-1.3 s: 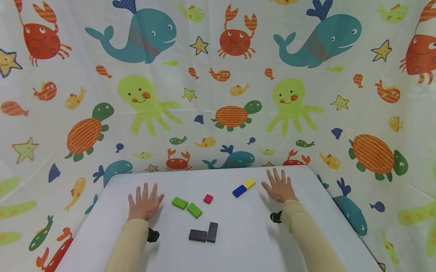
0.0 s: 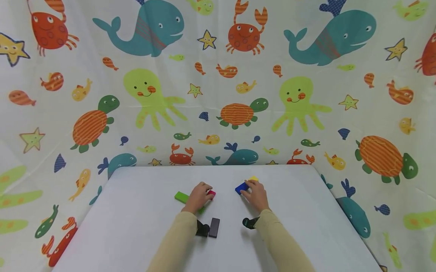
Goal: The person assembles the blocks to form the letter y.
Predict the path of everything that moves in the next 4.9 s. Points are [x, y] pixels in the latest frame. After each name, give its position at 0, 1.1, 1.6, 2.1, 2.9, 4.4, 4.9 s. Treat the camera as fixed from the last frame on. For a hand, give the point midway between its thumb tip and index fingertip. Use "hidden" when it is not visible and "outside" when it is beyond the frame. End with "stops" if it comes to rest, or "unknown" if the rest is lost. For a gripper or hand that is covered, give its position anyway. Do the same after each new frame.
red cube block: [212, 194] [220, 194] [223, 195] stops
left hand: [209, 194] [216, 196] [220, 196] unknown

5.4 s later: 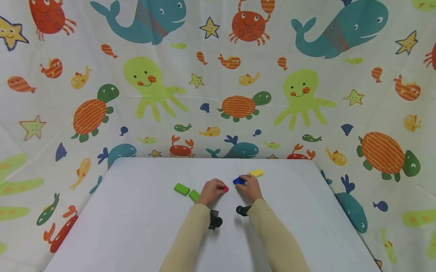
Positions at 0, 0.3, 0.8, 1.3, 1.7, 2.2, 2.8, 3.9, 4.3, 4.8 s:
blue rectangular block: [239, 181] [238, 181] [233, 182] stops
right hand: [234, 181] [233, 182] [228, 183] [227, 184] [226, 184] [227, 184] [227, 184] [250, 172] stops

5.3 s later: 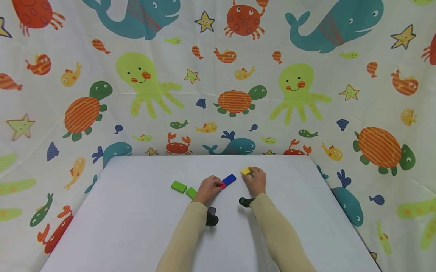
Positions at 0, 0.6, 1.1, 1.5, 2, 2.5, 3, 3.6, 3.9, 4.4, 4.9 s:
yellow rectangular block: [247, 172] [246, 171] [245, 171] [244, 170] [243, 170] [243, 170] [242, 169] [241, 170] stops

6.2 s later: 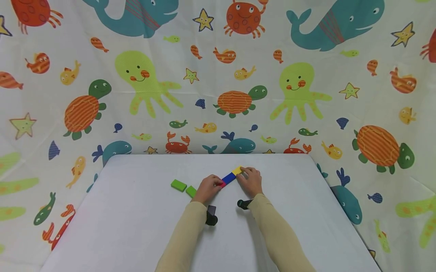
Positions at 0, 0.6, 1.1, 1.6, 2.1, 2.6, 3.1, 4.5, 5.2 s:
left hand: [219, 186] [219, 186] [219, 186] [219, 186] [219, 186] [203, 180] [186, 186] [192, 193] [192, 193]
right hand: [235, 172] [235, 171] [235, 170] [235, 171] [235, 171] [238, 176] [229, 182] [220, 183] [221, 183]

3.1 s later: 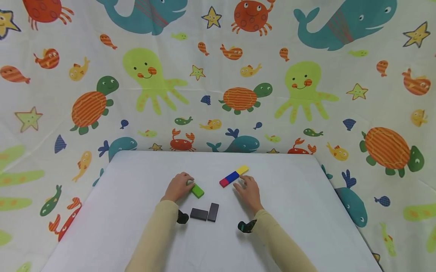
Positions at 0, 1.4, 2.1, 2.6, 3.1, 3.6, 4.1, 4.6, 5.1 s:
left hand: [190, 184] [195, 191] [196, 191] [196, 191] [196, 191] [196, 191] stops
right hand: [233, 181] [224, 182] stops

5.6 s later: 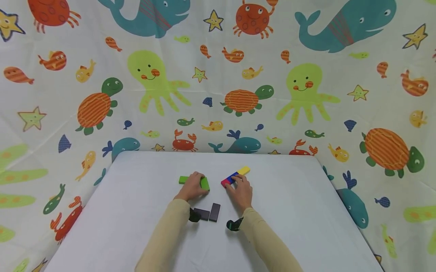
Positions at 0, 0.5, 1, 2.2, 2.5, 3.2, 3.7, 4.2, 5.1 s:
green rectangular block: [204, 184] [212, 175] [207, 174] [215, 174] [217, 173] stops
left hand: [203, 184] [210, 174] [204, 176] [212, 175] [214, 174] [217, 174] [217, 174] [217, 175] [208, 169]

